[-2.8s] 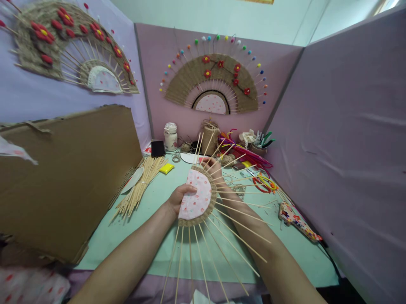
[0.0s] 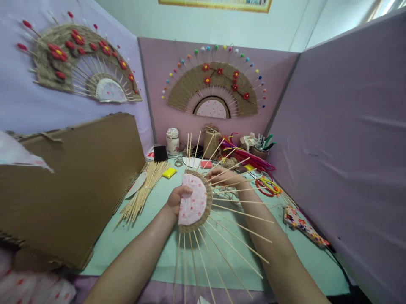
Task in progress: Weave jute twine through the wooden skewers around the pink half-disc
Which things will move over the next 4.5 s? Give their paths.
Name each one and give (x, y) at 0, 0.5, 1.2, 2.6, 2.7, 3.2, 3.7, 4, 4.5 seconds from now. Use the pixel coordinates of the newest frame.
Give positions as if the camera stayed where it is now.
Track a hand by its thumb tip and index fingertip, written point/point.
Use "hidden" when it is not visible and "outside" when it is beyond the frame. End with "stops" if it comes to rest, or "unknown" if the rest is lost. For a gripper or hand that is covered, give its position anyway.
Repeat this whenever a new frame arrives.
pink half-disc with wooden skewers: (195, 201) (200, 204) (200, 204) (202, 207) (201, 207) (204, 209) (205, 210) (206, 212) (208, 213)
left hand: (192, 193)/(202, 190) (197, 197)/(208, 194) (197, 197)/(207, 194) (198, 191)/(208, 193) (196, 184)/(206, 189) (202, 190)/(209, 194) (206, 192)/(208, 190) (208, 194)/(211, 194) (208, 196)/(213, 198)
right hand: (209, 180)/(208, 178) (233, 156)/(233, 153) (237, 154)/(238, 150) (194, 174)/(197, 177) (196, 175)/(198, 176) (203, 168)/(205, 167) (222, 157)/(224, 155) (231, 156)/(232, 151) (227, 151)/(230, 148)

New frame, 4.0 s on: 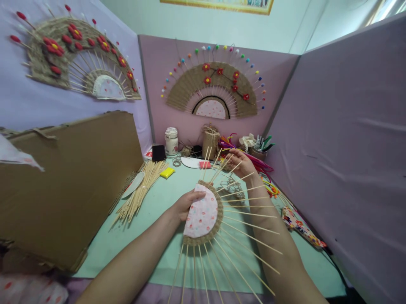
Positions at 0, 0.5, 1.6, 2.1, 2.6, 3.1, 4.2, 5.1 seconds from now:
left hand: (206, 195)/(210, 195) (207, 197)/(211, 199) (205, 193)/(207, 191) (199, 184)/(209, 188) (199, 184)/(209, 187) (201, 184)/(204, 179) stops
right hand: (231, 157)/(231, 151) (226, 152)/(229, 149) (190, 180)/(191, 177) (196, 174)/(198, 172) (198, 171)/(201, 169) (212, 161)/(213, 158) (210, 143)/(210, 139) unknown

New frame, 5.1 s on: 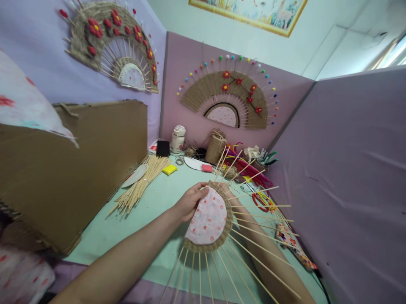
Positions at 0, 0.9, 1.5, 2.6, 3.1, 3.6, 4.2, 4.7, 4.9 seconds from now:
pink half-disc with wooden skewers: (211, 218) (207, 215) (204, 216) (204, 217) (204, 218) (203, 215) stops
left hand: (209, 189)/(211, 185) (208, 187)/(206, 181) (208, 185)/(207, 182) (207, 184)/(208, 181) (207, 185)/(207, 182) (205, 183)/(205, 180) (204, 184)/(206, 177) (201, 184)/(206, 178) (203, 184)/(207, 180)

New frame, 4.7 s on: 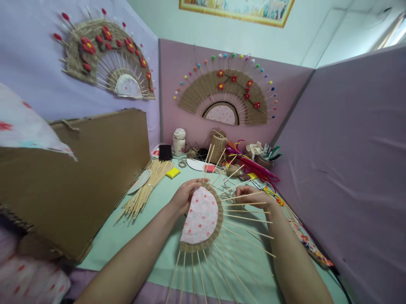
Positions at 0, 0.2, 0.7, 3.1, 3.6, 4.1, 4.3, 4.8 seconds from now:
loose jute twine strand: (230, 194) (231, 195) (233, 193) hidden (233, 202) stops
left hand: (203, 186)/(208, 179) (205, 185)/(209, 181) (206, 190)/(211, 182) (203, 187)/(207, 179) (202, 187)/(206, 178) (209, 197)/(211, 190) (209, 198)/(210, 193) (208, 197)/(209, 195)
right hand: (236, 199)/(240, 199) (238, 199)/(241, 198) (238, 184)/(240, 185) unknown

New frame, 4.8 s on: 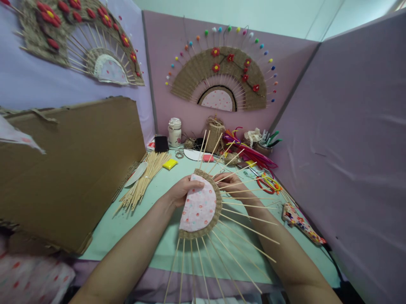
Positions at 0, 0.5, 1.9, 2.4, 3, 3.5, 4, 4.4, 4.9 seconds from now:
pink half-disc with wooden skewers: (202, 204) (199, 201) (192, 192) (193, 194) (193, 192) (192, 192) (193, 189) (192, 190) (193, 193)
left hand: (205, 186)/(205, 184) (201, 182)/(201, 180) (191, 173)/(191, 171) (192, 174)/(195, 172) (191, 171)/(192, 170) (191, 172)/(192, 170) (188, 168)/(191, 167) (189, 169)/(193, 168) (193, 173)/(198, 172)
right hand: (215, 186)/(213, 183) (230, 172)/(232, 173) (221, 192)/(221, 196) (223, 197)/(223, 200) (226, 192)/(223, 193) (238, 167)/(239, 167) (230, 176)/(231, 178) (231, 173)/(230, 169) (251, 161)/(250, 159)

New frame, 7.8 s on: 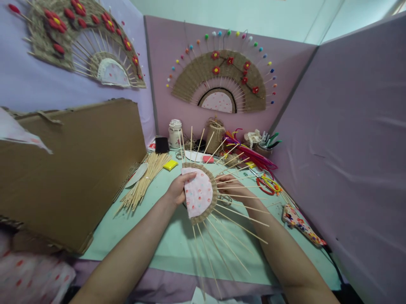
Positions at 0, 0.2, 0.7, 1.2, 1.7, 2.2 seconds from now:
pink half-disc with wooden skewers: (199, 192) (197, 188) (197, 187) (198, 186) (197, 185) (190, 180)
loose jute twine strand: (226, 197) (226, 197) (232, 189) (232, 189) (224, 194) (227, 190)
left hand: (197, 175)/(201, 173) (194, 172)/(198, 169) (192, 172)/(197, 169) (196, 177)/(201, 172) (192, 178)/(200, 168) (185, 172)/(192, 164)
right hand: (213, 186)/(210, 184) (210, 183)/(208, 175) (207, 181)/(208, 172) (209, 177)/(211, 172) (215, 174)/(213, 173) (220, 177)/(220, 176)

